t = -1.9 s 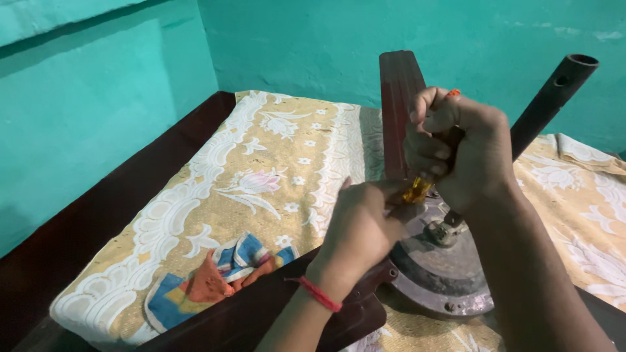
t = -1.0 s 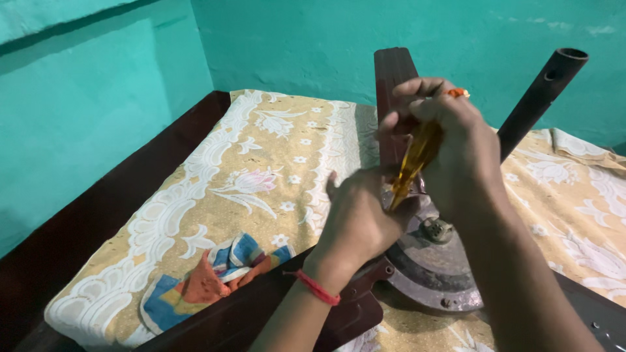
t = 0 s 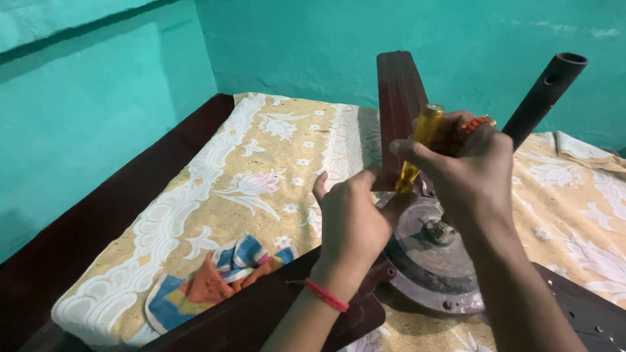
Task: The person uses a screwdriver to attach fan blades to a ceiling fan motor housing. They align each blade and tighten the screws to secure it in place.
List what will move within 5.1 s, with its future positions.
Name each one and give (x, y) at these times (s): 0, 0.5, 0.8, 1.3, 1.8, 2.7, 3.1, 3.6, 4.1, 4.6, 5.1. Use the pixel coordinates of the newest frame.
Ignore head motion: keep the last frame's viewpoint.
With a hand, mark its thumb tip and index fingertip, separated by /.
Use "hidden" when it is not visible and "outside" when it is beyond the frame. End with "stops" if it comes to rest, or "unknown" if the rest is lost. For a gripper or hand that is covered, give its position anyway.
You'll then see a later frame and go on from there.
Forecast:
yellow-handled screwdriver: (412, 166) (402, 164) (404, 164) (409, 166) (412, 166) (407, 168) (396, 164) (376, 156) (376, 158) (354, 160) (376, 202)
left hand: (415, 195)/(401, 183) (406, 189)/(400, 181) (403, 192)/(395, 188) (411, 203)/(407, 190) (400, 204)/(400, 192) (396, 203)/(399, 198) (395, 202)/(395, 190) (384, 196)/(378, 191) (382, 202)/(375, 195) (346, 201)/(351, 205) (361, 226)/(351, 229)
right hand: (403, 145)/(419, 133) (383, 162)/(421, 119) (405, 152)/(421, 143) (403, 150)/(437, 121) (407, 158)/(423, 128) (406, 149)/(428, 106) (423, 157)/(434, 104) (377, 258)/(382, 249) (383, 247)/(380, 242) (388, 246)/(378, 239) (389, 249)/(383, 238)

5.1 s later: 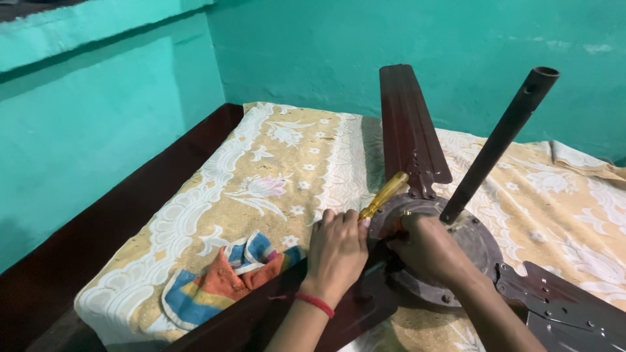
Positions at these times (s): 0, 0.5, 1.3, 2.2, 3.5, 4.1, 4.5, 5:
yellow-handled screwdriver: (379, 200) (388, 206) (434, 213) (611, 217) (564, 200) (570, 196) outside (608, 188)
dark brown fan blade: (269, 315) (289, 324) outside (449, 310) (432, 277) (470, 283) (601, 289) (579, 270)
left hand: (365, 222)/(356, 226) (375, 229)/(362, 232) (412, 246)/(394, 249) (581, 232)/(544, 227) (540, 212)/(517, 210) (546, 209)/(520, 208) outside/(606, 189) (587, 208)/(554, 213)
right hand: (390, 244)/(385, 235) (395, 251)/(389, 237) (443, 289)/(434, 268) (600, 270)/(587, 258) (525, 269)/(527, 253) (544, 247)/(534, 243) outside outside

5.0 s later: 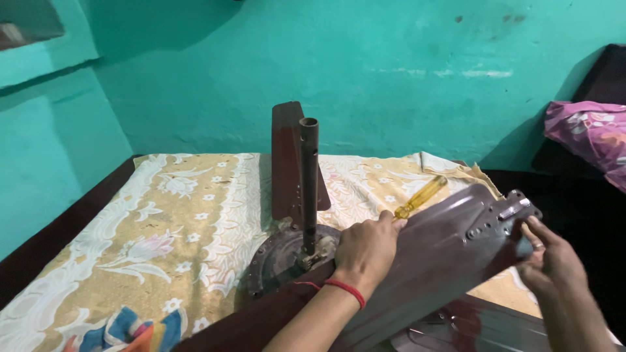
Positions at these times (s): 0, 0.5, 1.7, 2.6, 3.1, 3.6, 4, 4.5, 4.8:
yellow-handled screwdriver: (416, 200) (390, 165) (375, 193) (372, 206) (368, 205) (358, 217) (290, 241) (224, 232) (212, 230)
dark brown fan blade: (391, 279) (442, 256) (481, 277) (481, 280) (470, 279) (468, 270) stops
fan motor with downrod: (309, 260) (309, 260) (309, 260) (309, 260) (309, 260) (309, 260) (316, 257) (301, 276) (299, 275)
left hand: (403, 220)/(388, 227) (387, 193)/(383, 202) (370, 219)/(368, 233) (367, 233)/(367, 246) (362, 230)/(365, 232) (350, 249)/(353, 259) (272, 279)/(275, 280) (230, 267)/(242, 267) (219, 260)/(231, 265)
right hand: (533, 212)/(520, 211) (467, 212)/(466, 206) (423, 228)/(440, 239) (415, 221)/(426, 242) (382, 222)/(397, 235) (360, 254)/(362, 229) (306, 232)/(327, 205) (291, 207)/(296, 210) (295, 205)/(296, 222)

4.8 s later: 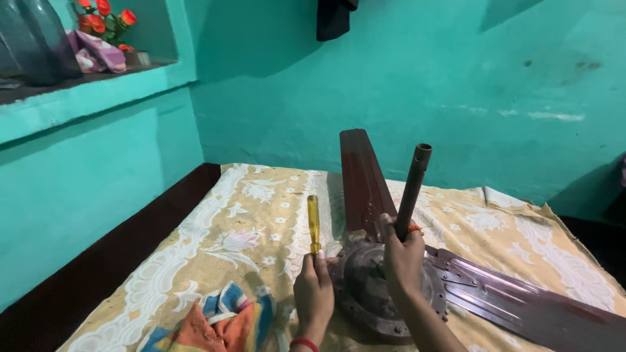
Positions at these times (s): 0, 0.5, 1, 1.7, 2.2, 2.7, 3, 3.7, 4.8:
yellow-handled screwdriver: (314, 230) (310, 221) (312, 208) (302, 209) (300, 241) (316, 237) (338, 227) (392, 239) (381, 235)
dark brown fan blade: (364, 182) (364, 182) (308, 186) (203, 256) (171, 313) (219, 333) (226, 329) (222, 336) (222, 336)
left hand: (320, 254)/(326, 262) (315, 245)/(323, 250) (314, 231)/(320, 233) (297, 226)/(293, 231) (290, 264)/(284, 259) (304, 259)/(301, 259) (329, 253)/(326, 254) (351, 278)/(351, 252) (344, 281)/(342, 257)
right hand: (388, 216)/(386, 231) (392, 207)/(394, 229) (390, 212)/(406, 233) (393, 227)/(399, 236) (385, 222)/(399, 232) (399, 220)/(412, 212) (347, 246)/(348, 236) (378, 249)/(380, 245) (359, 245)/(381, 238)

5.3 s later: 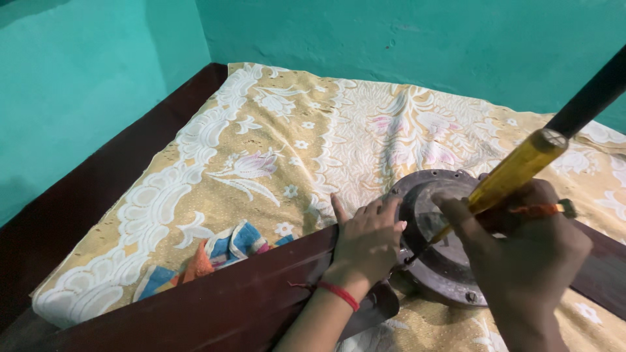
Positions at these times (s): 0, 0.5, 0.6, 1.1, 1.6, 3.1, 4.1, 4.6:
yellow-handled screwdriver: (494, 188) (506, 191) (510, 191) (502, 193) (494, 184) (515, 156) (495, 177) (496, 167)
left hand: (397, 222)/(394, 197) (398, 234)/(396, 202) (399, 230)/(397, 201) (395, 237)/(392, 206) (433, 257)/(442, 235) (458, 216)/(459, 215) (451, 227)/(459, 215) (452, 214)/(459, 207)
right hand: (447, 198)/(493, 191) (458, 197)/(502, 192) (461, 198)/(502, 192) (447, 199)/(493, 196) (454, 203)/(477, 183) (500, 121)/(496, 164) (550, 121)/(504, 164) (555, 111)/(496, 158)

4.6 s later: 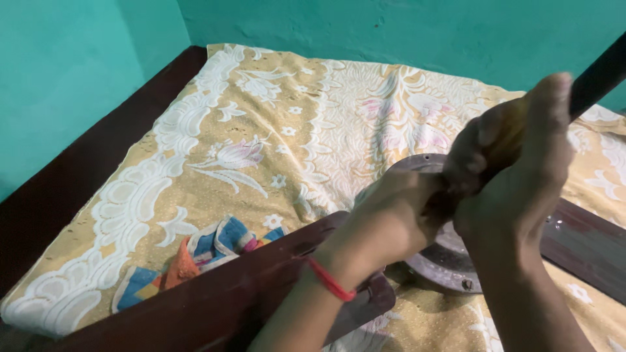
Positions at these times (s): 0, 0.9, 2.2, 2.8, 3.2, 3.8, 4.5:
yellow-handled screwdriver: (494, 158) (525, 194) (493, 212) hidden hidden (476, 207) (475, 200)
left hand: (446, 209)/(453, 201) (394, 319)/(373, 207) (397, 264)/(364, 241) (393, 260)/(367, 238) (393, 262)/(368, 242) (394, 263)/(369, 239) (394, 267)/(368, 248)
right hand: (563, 95)/(495, 148) outside/(543, 175) (580, 170)/(528, 193) unknown

